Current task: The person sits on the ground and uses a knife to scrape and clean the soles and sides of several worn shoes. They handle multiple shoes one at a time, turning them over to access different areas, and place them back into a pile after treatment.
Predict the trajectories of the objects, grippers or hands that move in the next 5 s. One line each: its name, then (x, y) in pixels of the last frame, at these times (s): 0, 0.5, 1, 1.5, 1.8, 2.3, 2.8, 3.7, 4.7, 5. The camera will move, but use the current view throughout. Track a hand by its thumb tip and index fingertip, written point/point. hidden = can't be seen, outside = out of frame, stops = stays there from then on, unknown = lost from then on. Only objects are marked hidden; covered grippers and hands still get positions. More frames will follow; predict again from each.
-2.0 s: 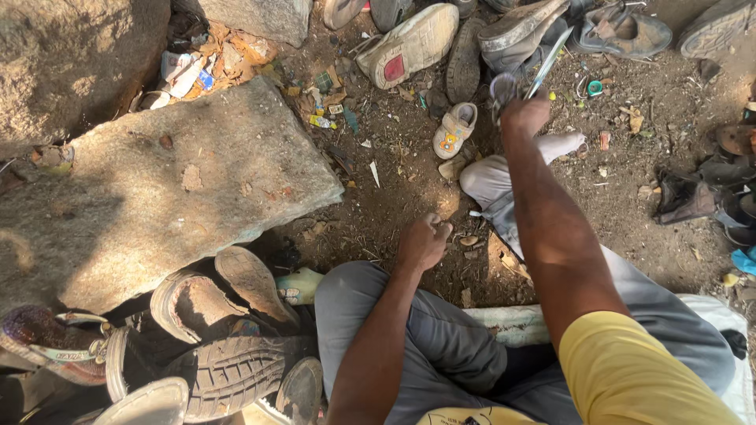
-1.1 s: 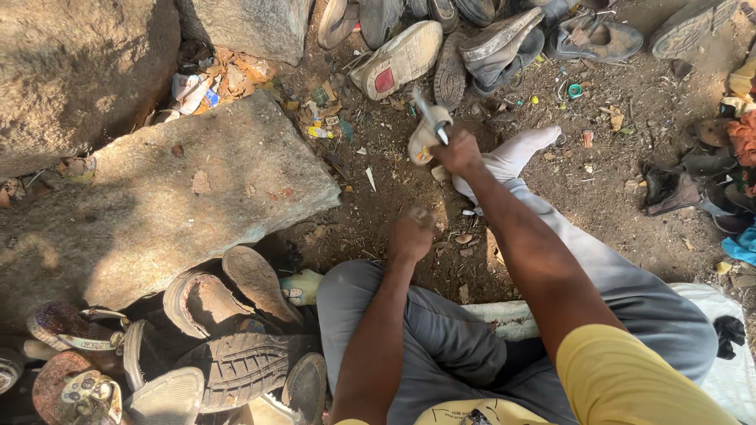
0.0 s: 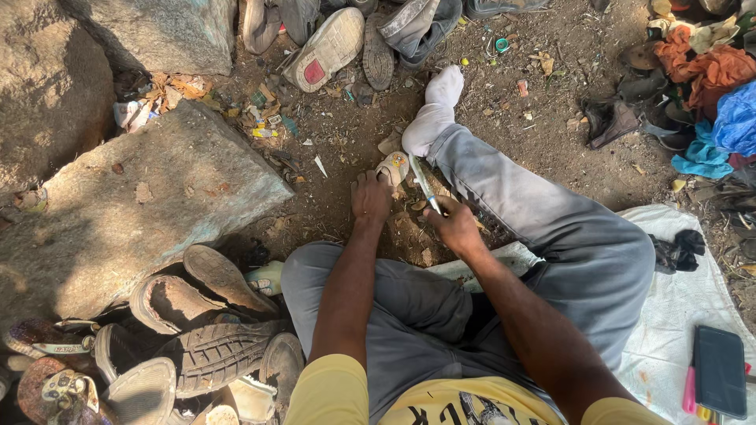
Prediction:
knife: (425, 187) (412, 190) (403, 178) (405, 190) (409, 200) (411, 185) (396, 186) (397, 187) (404, 204) (403, 204)
left hand: (391, 189)/(380, 183) (383, 191)/(384, 188) (389, 186)/(388, 185) (384, 193)/(384, 191) (386, 187)/(385, 181) (386, 189)/(386, 183) (387, 186)/(386, 186) (381, 187)/(381, 184) (398, 185)/(395, 179) (396, 186)/(396, 182)
right hand: (429, 216)/(429, 210) (432, 211)/(433, 199) (406, 196)/(409, 199) (418, 213)/(415, 191) (425, 231)/(423, 201) (432, 211)/(439, 218) (417, 209)/(408, 189) (415, 213)/(411, 202) (406, 226)/(406, 221) (406, 217)/(407, 209)

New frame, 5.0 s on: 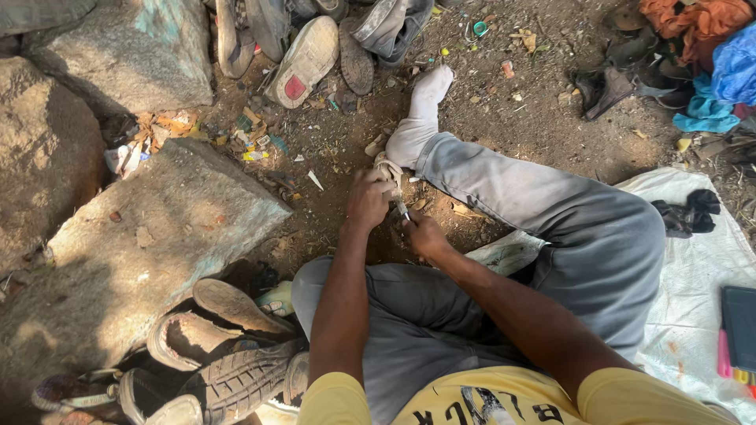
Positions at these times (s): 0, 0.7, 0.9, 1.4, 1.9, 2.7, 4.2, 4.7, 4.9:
knife: (402, 210) (405, 210) (393, 246) (423, 228) (419, 204) (401, 186) (392, 206) (394, 209) (399, 202)
small cream child's shoe: (387, 175) (395, 178) (396, 182) (408, 184) (381, 175) (379, 166) stops
left hand: (391, 193)/(391, 188) (405, 184)/(407, 180) (406, 184)/(410, 176) (408, 191)/(407, 192) (389, 177)/(385, 177) (383, 171)/(383, 167) (376, 168)/(376, 165) (380, 171)/(381, 174) (379, 167)/(381, 175)
right hand: (405, 223)/(407, 214) (402, 216)/(401, 209) (396, 255)/(396, 232) (424, 243)/(427, 238) (423, 226)/(427, 212) (408, 199)/(409, 189) (393, 216)/(391, 199) (396, 219)/(396, 203) (397, 207)/(395, 196)

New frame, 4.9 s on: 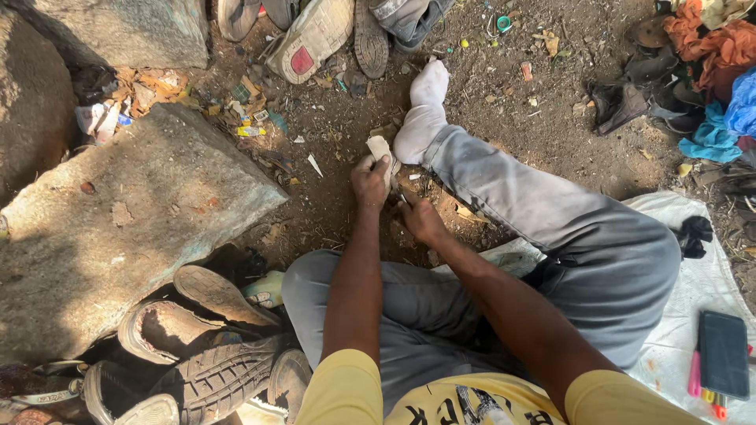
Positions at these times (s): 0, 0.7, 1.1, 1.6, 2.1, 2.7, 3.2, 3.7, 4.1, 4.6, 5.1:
knife: (403, 197) (397, 212) (405, 234) (412, 219) (416, 197) (418, 204) (409, 203) (399, 200) (401, 190) (377, 146) (385, 170)
left hand: (387, 159)/(387, 167) (372, 154)/(374, 155) (396, 164)/(381, 158) (403, 182)/(390, 185) (398, 173)/(397, 174) (395, 179)/(396, 182) (392, 175)/(396, 181) (387, 174)/(390, 179) (372, 166)/(360, 138) (373, 157)/(367, 156) (372, 168)/(362, 163)
right hand: (401, 202)/(399, 190) (401, 231)/(405, 212) (403, 240)/(408, 224) (414, 233)/(419, 218) (422, 213)/(423, 204) (420, 220)/(424, 206) (411, 218)/(416, 199) (398, 209)/(401, 191) (409, 217)/(413, 196) (385, 166)/(385, 141) (399, 191)/(384, 159)

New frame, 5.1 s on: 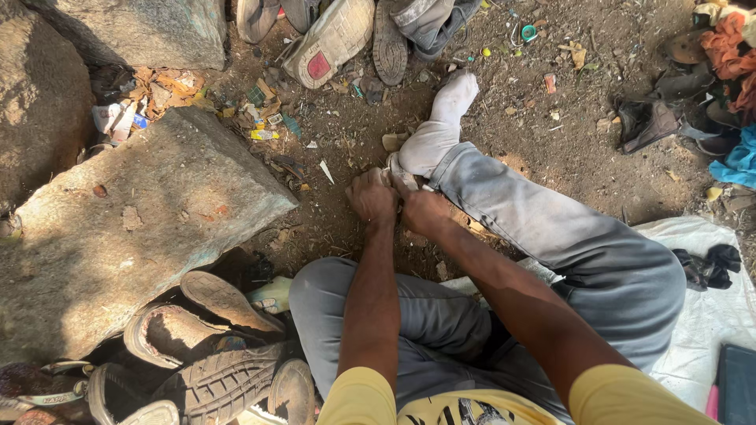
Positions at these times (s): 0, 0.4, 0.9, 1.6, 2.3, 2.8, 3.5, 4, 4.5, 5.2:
knife: (399, 184) (403, 198) (410, 216) (411, 213) (407, 207) (390, 199) (440, 241) (440, 213) (458, 207) (486, 199)
small cream child's shoe: (399, 176) (401, 178) (402, 177) (402, 177) (405, 176) (389, 175) (397, 182) (397, 182) (397, 182) (378, 183)
cream shoe upper piece: hidden (379, 176) (379, 177) (376, 183) (375, 181) (360, 185) (369, 175) (377, 181) (595, 108) hidden
left hand: (386, 180)/(376, 174) (380, 182)/(373, 175) (386, 186)/(370, 175) (369, 182)/(359, 180) (370, 193)/(359, 180) (358, 188)/(345, 185) (379, 181)/(362, 167) (391, 187)/(387, 183) (575, 160)/(548, 92) (379, 198)/(379, 198)
right hand: (413, 207)/(400, 174) (421, 224)/(411, 194) (430, 247)/(419, 212) (433, 249)/(418, 217) (416, 234)/(403, 202) (412, 232)/(401, 205) (446, 261)/(450, 254) (450, 240)/(449, 211) (449, 245)/(453, 232) (500, 222)/(493, 215)

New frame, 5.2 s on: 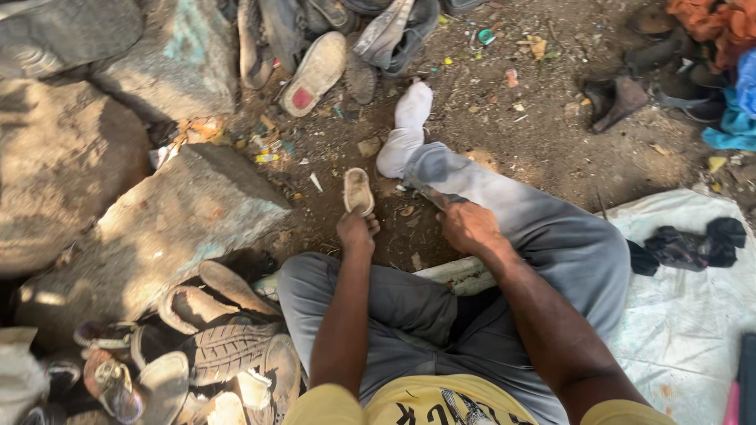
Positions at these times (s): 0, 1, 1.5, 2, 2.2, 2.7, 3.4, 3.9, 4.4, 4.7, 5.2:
knife: (430, 195) (383, 88) (347, 81) (368, 182) (397, 215) (343, 220) (400, 222) (333, 174) (331, 159) (367, 87) (740, 161)
grey sneaker with white stripes: (384, 33) (384, 33) (338, 97) (344, 176) (333, 178) (346, 179) (367, 180) (352, 164) (365, 162) (356, 175) (367, 163)
dark grey insole: hidden hidden hidden hidden hidden hidden hidden hidden (336, 195) (345, 133) outside
left hand: (357, 206)/(360, 206) (359, 199)/(359, 200) (340, 181)/(335, 180) (316, 196)/(333, 203) (331, 198)/(311, 201) (348, 217)/(343, 217) (349, 200)/(338, 195) (334, 190)/(331, 186) (357, 206)/(343, 194) (357, 211)/(330, 189) (367, 210)/(354, 206)
right hand: (441, 214)/(442, 209) (371, 116)/(375, 118) (351, 116)/(357, 112) (363, 215)/(372, 211) (390, 242)/(398, 239) (345, 253)/(354, 242) (397, 249)/(404, 240) (347, 200)/(347, 187) (334, 186)/(341, 186) (363, 133)/(366, 136) (721, 201)/(754, 203)

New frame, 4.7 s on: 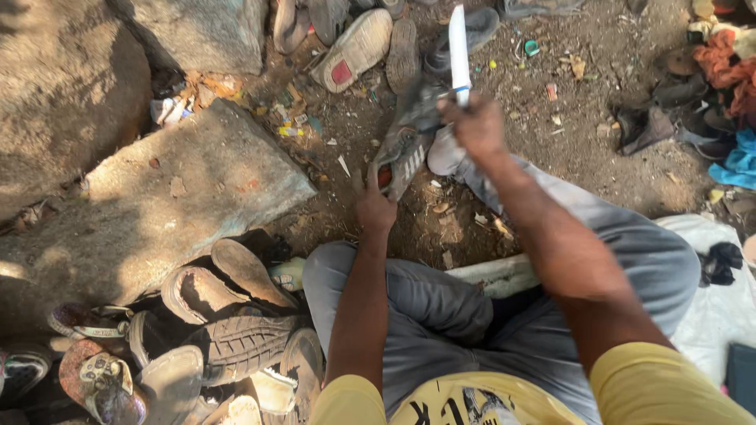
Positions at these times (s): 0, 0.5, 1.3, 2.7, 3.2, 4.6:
knife: (459, 59) outside (447, 205) (421, 192) (416, 201) (419, 233)
grey sneaker with white stripes: (402, 156) (413, 145) (417, 159) (419, 159) (415, 163) (426, 165)
dark grey insole: (422, 106) outside hidden hidden hidden hidden
left hand: (395, 195)/(370, 168) (404, 194)/(389, 189) (400, 195)/(403, 188) (411, 202)/(412, 198) (408, 199)/(402, 195) (420, 199)/(420, 193)
right hand: (443, 108)/(444, 113) outside (466, 227)/(473, 222) (429, 211)/(433, 204) (432, 222)/(432, 202) (416, 239)/(420, 233)

